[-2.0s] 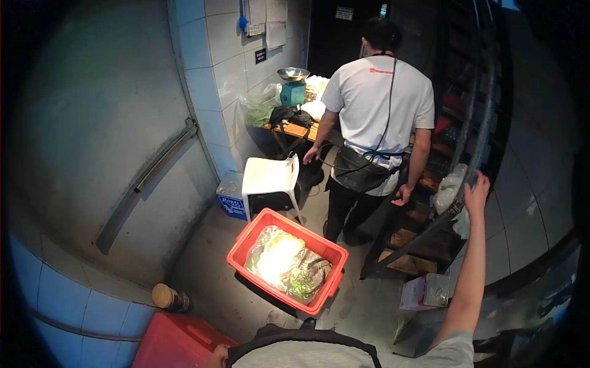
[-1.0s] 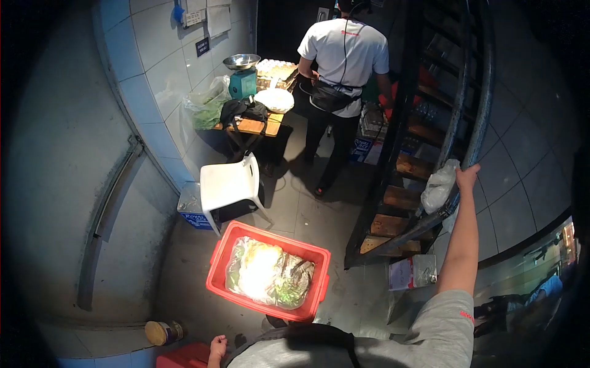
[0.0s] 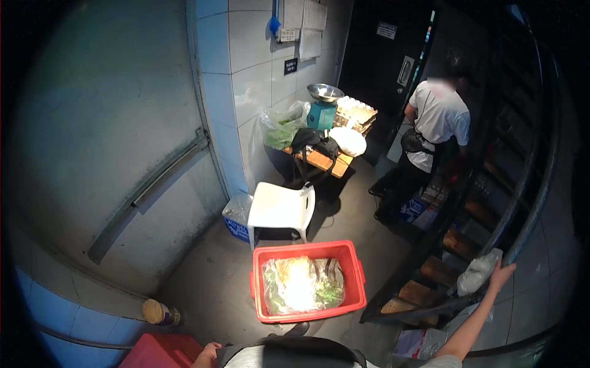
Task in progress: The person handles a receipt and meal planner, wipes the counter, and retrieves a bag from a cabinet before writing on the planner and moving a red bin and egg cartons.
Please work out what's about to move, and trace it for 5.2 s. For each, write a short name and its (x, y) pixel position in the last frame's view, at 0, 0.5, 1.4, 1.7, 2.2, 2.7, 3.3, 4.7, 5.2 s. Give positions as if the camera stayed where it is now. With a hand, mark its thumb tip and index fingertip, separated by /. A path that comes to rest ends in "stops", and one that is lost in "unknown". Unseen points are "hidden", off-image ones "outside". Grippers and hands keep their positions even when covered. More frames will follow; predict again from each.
left hand: (226, 345)/(225, 345) (248, 311)/(246, 309) (249, 307)/(247, 304) (230, 310)/(230, 307) (176, 282)/(177, 281) (196, 303)/(197, 302) (189, 307)/(191, 305) (193, 301)/(195, 299) (193, 297)/(195, 295)
right hand: (502, 260)/(514, 260) (501, 261)/(512, 264) (499, 265)/(509, 271) (427, 308)/(442, 308) (316, 355)/(329, 348) outside outside outside outside

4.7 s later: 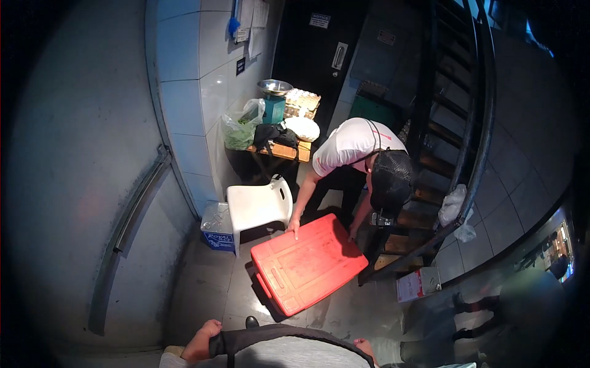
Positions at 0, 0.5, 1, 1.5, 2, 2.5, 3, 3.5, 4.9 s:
left hand: (222, 326)/(221, 324) (220, 322)/(219, 320) (219, 321)/(219, 319) (218, 321)/(216, 319) (214, 319)/(214, 318) (220, 306)/(219, 305) (263, 274)/(262, 273) (283, 247)/(282, 247) (297, 221)/(295, 222)
right hand: (354, 345)/(355, 343) (346, 344)/(347, 342) (346, 346)/(347, 344) (345, 343)/(346, 343) (343, 339)/(344, 338) (349, 333)/(349, 332) (419, 243)/(419, 241) (482, 153)/(493, 147) (478, 148)/(488, 153)

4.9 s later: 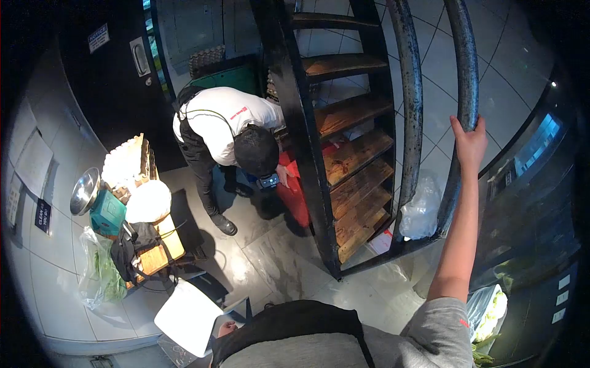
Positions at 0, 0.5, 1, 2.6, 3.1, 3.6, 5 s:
right hand: (454, 116)/(472, 116) (453, 115)/(472, 116) (454, 115)/(473, 116) (319, 125)/(322, 118) (204, 202)/(198, 200) (237, 164)/(234, 161) (269, 141)/(270, 140)

